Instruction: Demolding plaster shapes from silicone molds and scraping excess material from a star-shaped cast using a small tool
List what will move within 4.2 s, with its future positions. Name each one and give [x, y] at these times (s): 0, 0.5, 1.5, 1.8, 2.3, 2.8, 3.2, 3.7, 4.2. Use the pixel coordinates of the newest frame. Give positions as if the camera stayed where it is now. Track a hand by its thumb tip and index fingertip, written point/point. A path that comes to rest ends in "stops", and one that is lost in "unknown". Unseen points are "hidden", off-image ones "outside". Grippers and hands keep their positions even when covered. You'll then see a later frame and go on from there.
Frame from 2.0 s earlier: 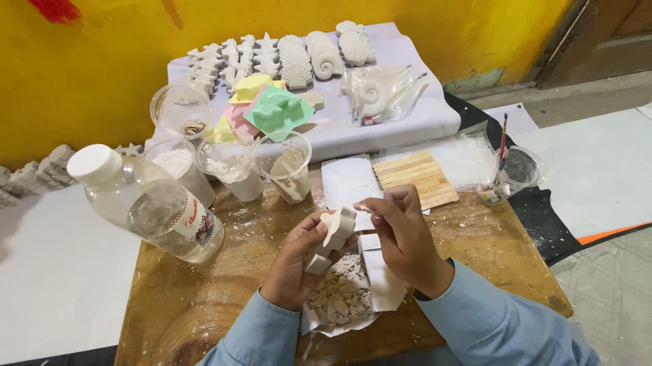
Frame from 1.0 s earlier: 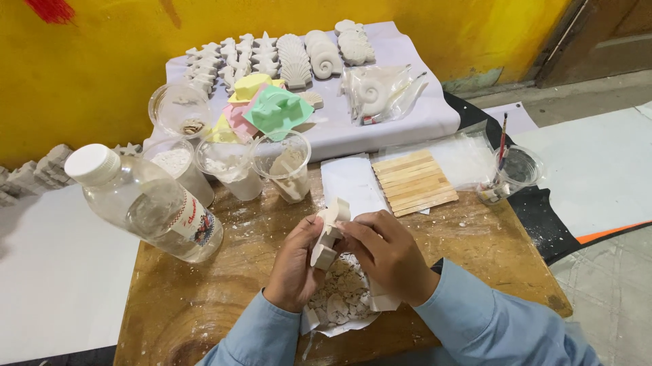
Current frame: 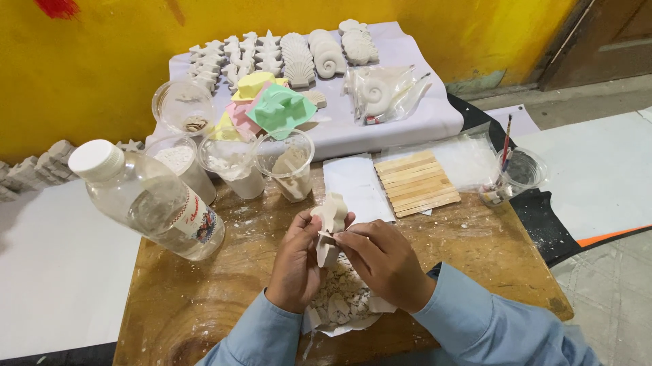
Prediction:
white dolphin-shaped plaster cast: [329, 228] [329, 229] [327, 224] [326, 223] [323, 222] [322, 221] [322, 221] [322, 217] [319, 213]
small wooden scraping stick: [331, 236] [330, 244] [331, 241] [331, 243] [329, 245] [329, 250] [330, 250] [363, 206] [344, 237]
left hand: [318, 218]/[327, 209] [319, 218]/[327, 207] [313, 213]/[334, 203] [314, 213]/[330, 202] [311, 212]/[327, 202] [311, 211]/[327, 202] [310, 211]/[326, 203] [322, 216]/[321, 200] [320, 221]/[316, 198]
right hand: [342, 243]/[340, 236] [349, 241]/[339, 244] [340, 250]/[335, 240] [338, 253]/[334, 244] [334, 255]/[335, 246] [331, 261]/[329, 252] [336, 258]/[335, 251] [367, 212]/[361, 197] [343, 239]/[343, 234]

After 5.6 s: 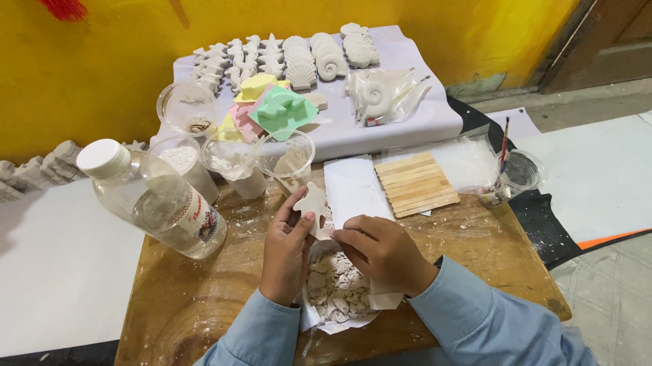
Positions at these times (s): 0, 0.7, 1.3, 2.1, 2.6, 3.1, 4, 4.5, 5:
white dolphin-shaped plaster cast: [315, 209] [324, 213] [329, 216] [338, 229] [335, 226] [337, 228] [337, 227] [334, 226] [330, 221]
small wooden scraping stick: [332, 233] [336, 226] [342, 217] [353, 206] [349, 209] [350, 206] [350, 207] [350, 208] [345, 211]
left hand: [313, 214]/[304, 189] [321, 219]/[313, 194] [327, 223]/[319, 196] [338, 233]/[335, 205] [334, 229]/[331, 202] [335, 230]/[333, 203] [334, 231]/[331, 205] [333, 230]/[330, 205] [328, 225]/[324, 200]
right hand: [339, 237]/[333, 236] [342, 233]/[338, 227] [353, 221]/[345, 217] [366, 210]/[356, 209] [363, 212]/[354, 210] [364, 211]/[354, 211] [368, 207]/[357, 207] [367, 208]/[356, 207] [361, 212]/[352, 212]

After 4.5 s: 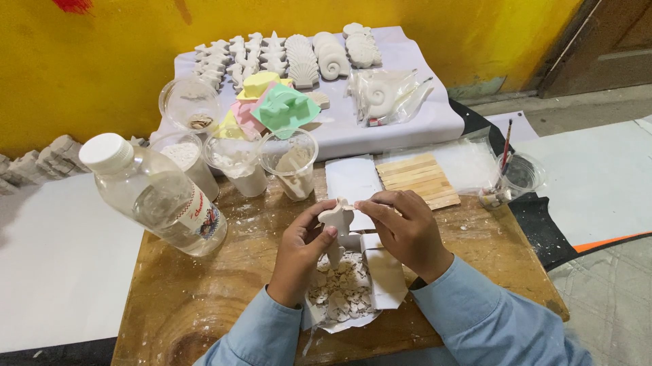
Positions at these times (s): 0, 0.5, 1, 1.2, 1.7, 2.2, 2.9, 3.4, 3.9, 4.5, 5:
white dolphin-shaped plaster cast: [336, 226] [332, 220] [326, 212] [327, 215] [323, 214] [323, 212] [329, 216] [319, 208] [313, 209] [321, 212] [335, 222]
small wooden scraping stick: [352, 207] [347, 211] [341, 220] [345, 212] [430, 175] [344, 211] [349, 205] [334, 230] [337, 224] [341, 220] [351, 204]
left hand: [335, 229]/[332, 204] [330, 225]/[327, 199] [323, 220]/[317, 194] [324, 221]/[318, 196] [318, 218]/[313, 195] [314, 215]/[313, 194] [321, 220]/[319, 198] [310, 210]/[309, 189] [305, 211]/[303, 192] [305, 212]/[317, 191] [320, 219]/[326, 203]
right hand: [370, 208]/[359, 207] [364, 212]/[355, 211] [355, 221]/[348, 222] [356, 215]/[350, 213] [440, 165]/[441, 158] [358, 212]/[352, 210] [358, 208]/[352, 205] [344, 233]/[337, 233] [349, 230]/[343, 226] [358, 223]/[350, 220] [361, 208]/[356, 205]

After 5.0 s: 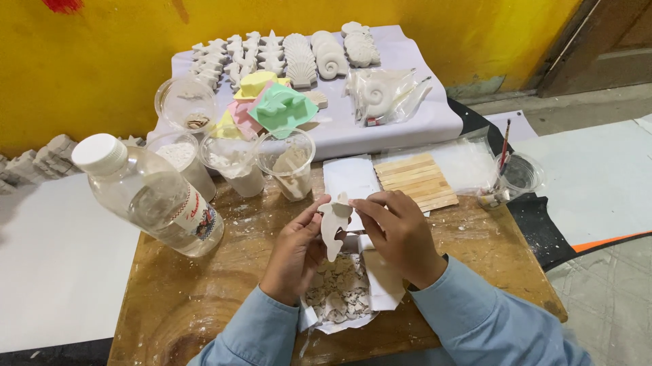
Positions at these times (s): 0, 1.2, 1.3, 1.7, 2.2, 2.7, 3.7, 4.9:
white dolphin-shaped plaster cast: [333, 223] [319, 216] [315, 217] [317, 231] [310, 228] stops
small wooden scraping stick: [348, 204] [343, 230] [350, 219] [333, 221] [323, 230] [318, 238] [316, 246] [330, 218]
left hand: [317, 219]/[324, 203] [299, 208]/[313, 199] [294, 205]/[313, 193] [310, 214]/[318, 201] [303, 216]/[309, 199] [301, 211]/[308, 199] [299, 210]/[303, 197] [306, 213]/[309, 199]
right hand: [358, 209]/[353, 206] [360, 227]/[347, 227] [363, 220]/[353, 218] [347, 228]/[337, 221] [342, 236]/[329, 230] [340, 245]/[327, 235] [336, 255]/[323, 243] [347, 228]/[340, 215]

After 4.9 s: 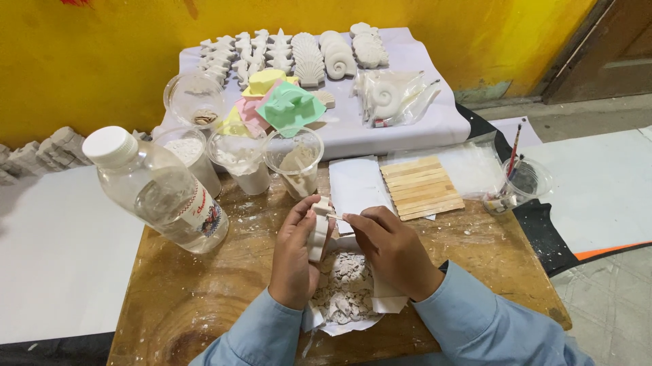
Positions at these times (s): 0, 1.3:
white dolphin-shaped plaster cast: [319, 228] [333, 218]
small wooden scraping stick: [338, 218] [354, 224]
left hand: [313, 212]/[316, 198] [335, 231]/[335, 213]

